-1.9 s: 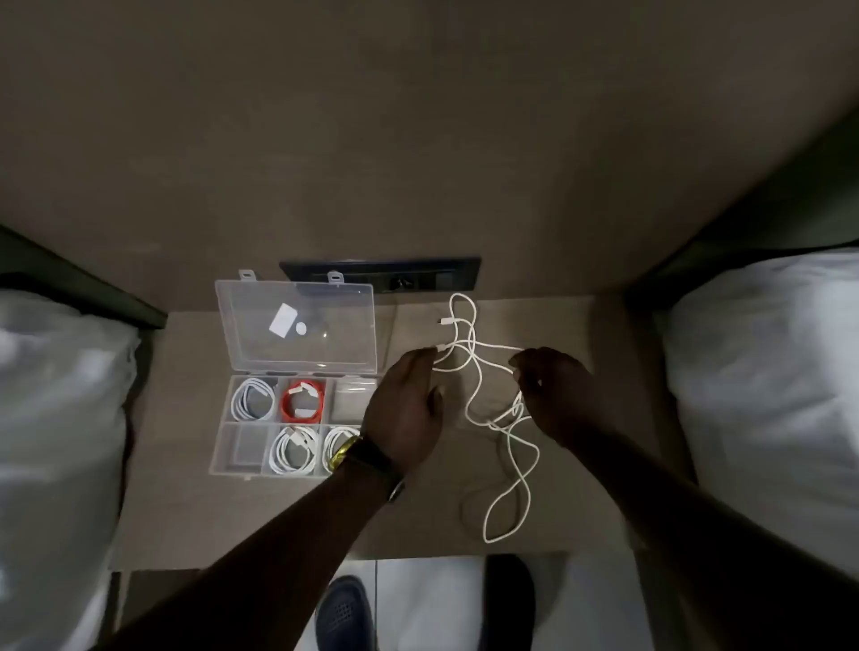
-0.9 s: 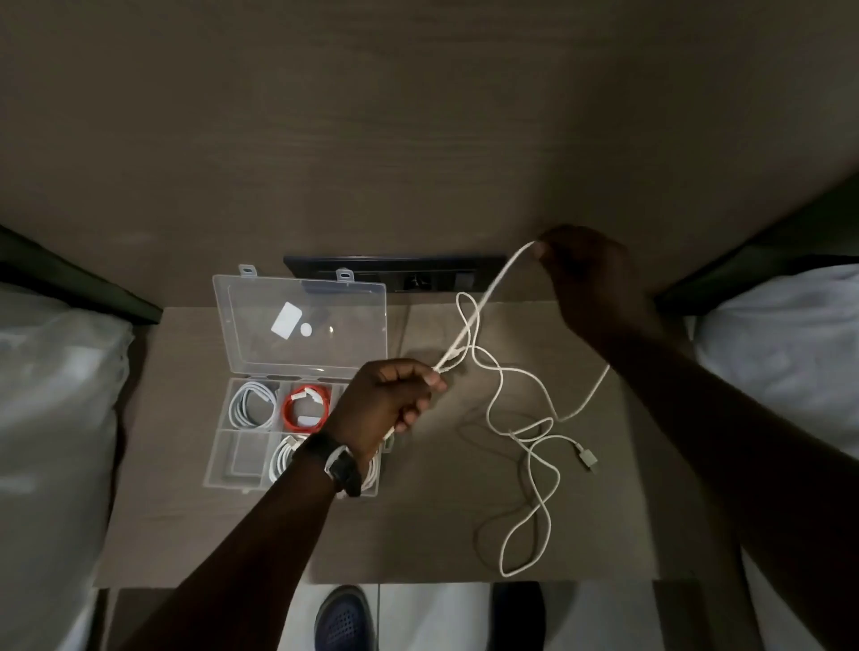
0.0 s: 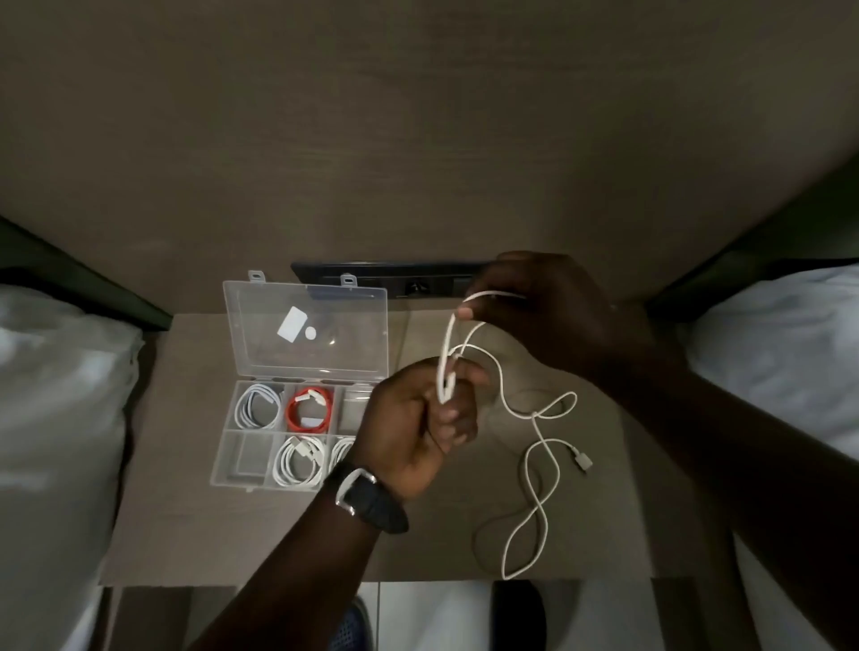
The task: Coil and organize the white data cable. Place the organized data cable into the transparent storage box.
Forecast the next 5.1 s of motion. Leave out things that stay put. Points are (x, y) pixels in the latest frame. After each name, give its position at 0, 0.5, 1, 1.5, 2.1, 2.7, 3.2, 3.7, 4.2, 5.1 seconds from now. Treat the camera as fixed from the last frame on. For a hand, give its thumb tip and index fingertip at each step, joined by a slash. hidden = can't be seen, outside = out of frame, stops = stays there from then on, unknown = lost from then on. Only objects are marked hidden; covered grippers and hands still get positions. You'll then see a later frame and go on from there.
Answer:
white data cable: (451, 336) (411, 386) (405, 361) (436, 364) (462, 397) (404, 398) (424, 407) (414, 395) (406, 467) (356, 424)
left hand: (453, 372)/(487, 383) (387, 312)/(410, 315) (360, 313)/(371, 305) (438, 368)/(466, 374) (457, 395)/(477, 424) (382, 361)/(398, 353) (414, 378)/(436, 372) (424, 390)/(444, 379) (410, 466)/(427, 459) (327, 423)/(342, 397)
right hand: (459, 302)/(466, 301) (455, 428)/(452, 428) (453, 388)/(464, 407) (457, 329)/(457, 332) (493, 365)/(489, 364) (453, 460)/(422, 411) (442, 422)/(433, 398) (423, 423)/(416, 405) (427, 475)/(424, 459) (370, 409)/(366, 401)

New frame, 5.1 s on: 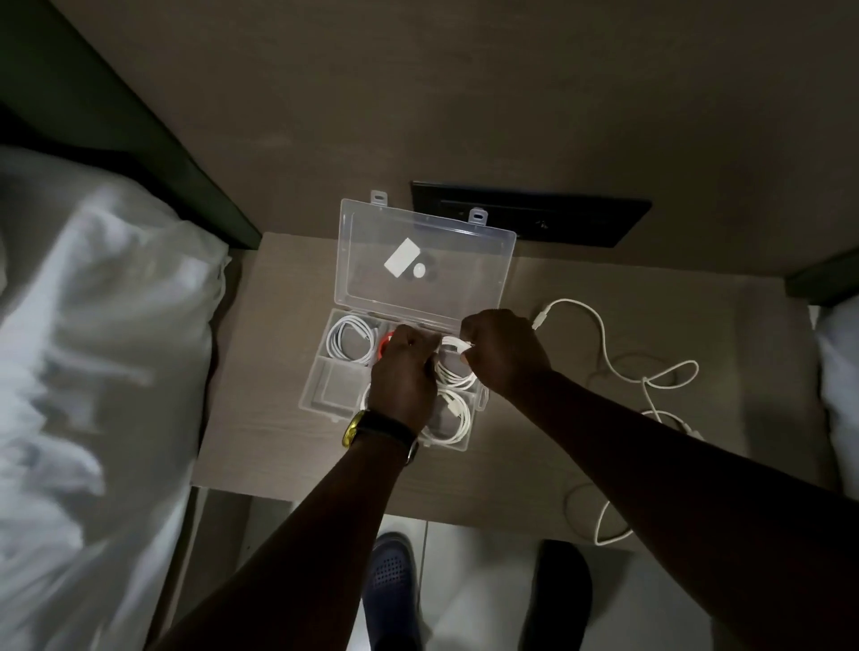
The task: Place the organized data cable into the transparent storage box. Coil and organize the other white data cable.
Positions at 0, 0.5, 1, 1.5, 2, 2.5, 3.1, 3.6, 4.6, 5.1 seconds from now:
white data cable: (647, 392) (647, 392) (647, 392) (647, 392) (631, 441) (638, 430) (685, 412) (561, 375) (602, 403) (587, 334)
left hand: (425, 360)/(443, 336) (453, 384)/(444, 352) (446, 402)/(451, 370) (461, 407)/(451, 367) (529, 382)/(525, 351) (620, 368)/(631, 384) (661, 371)/(704, 398) (525, 266)/(548, 267) (572, 385)/(568, 406) (504, 273)/(518, 271)
right hand: (470, 352)/(466, 343) (466, 377)/(475, 360) (474, 378)/(476, 371) (479, 362)/(481, 338) (602, 371)/(601, 360) (653, 334)/(655, 341) (708, 333)/(702, 328) (656, 523)/(640, 523) outside unknown

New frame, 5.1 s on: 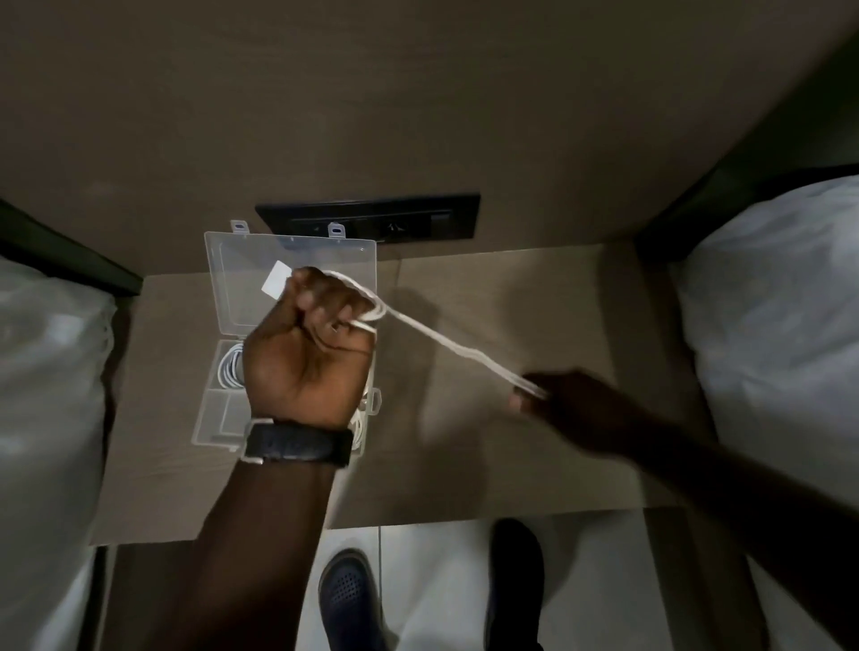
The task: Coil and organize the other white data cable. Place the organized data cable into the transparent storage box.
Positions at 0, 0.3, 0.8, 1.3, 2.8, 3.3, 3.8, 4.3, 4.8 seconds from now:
white data cable: (409, 322) (437, 378) (421, 343) (408, 358) (20, 414) (97, 444) (112, 451) (115, 450) (125, 449)
left hand: (316, 279)/(312, 276) (427, 326)/(440, 337) (379, 311)/(392, 308) (430, 352)/(452, 339) (187, 404)/(203, 386) (186, 429)/(184, 400) (190, 425)/(195, 403) (204, 425)/(206, 406) (215, 440)/(209, 408)

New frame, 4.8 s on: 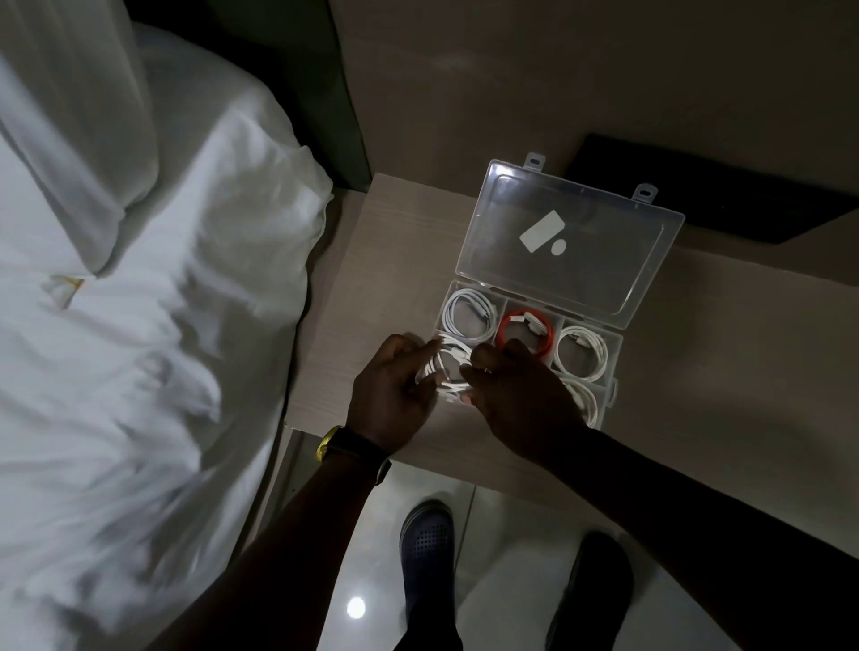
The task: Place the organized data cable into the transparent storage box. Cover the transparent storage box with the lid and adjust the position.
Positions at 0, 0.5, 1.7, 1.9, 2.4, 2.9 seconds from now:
white data cable: (450, 368) (457, 369) (532, 384) stops
transparent storage box with hinged lid: (546, 303) (546, 303) (526, 377) (522, 375) (530, 353) (628, 293)
left hand: (441, 373)/(441, 338) (441, 373)/(447, 353) (466, 392)/(456, 334) (460, 428)/(455, 331) (481, 397)/(459, 320) (542, 305)/(545, 285)
right hand: (473, 391)/(471, 373) (472, 372)/(465, 370) (571, 444)/(584, 399) (567, 456)/(577, 403) (562, 428)/(578, 387) (704, 344)/(703, 319)

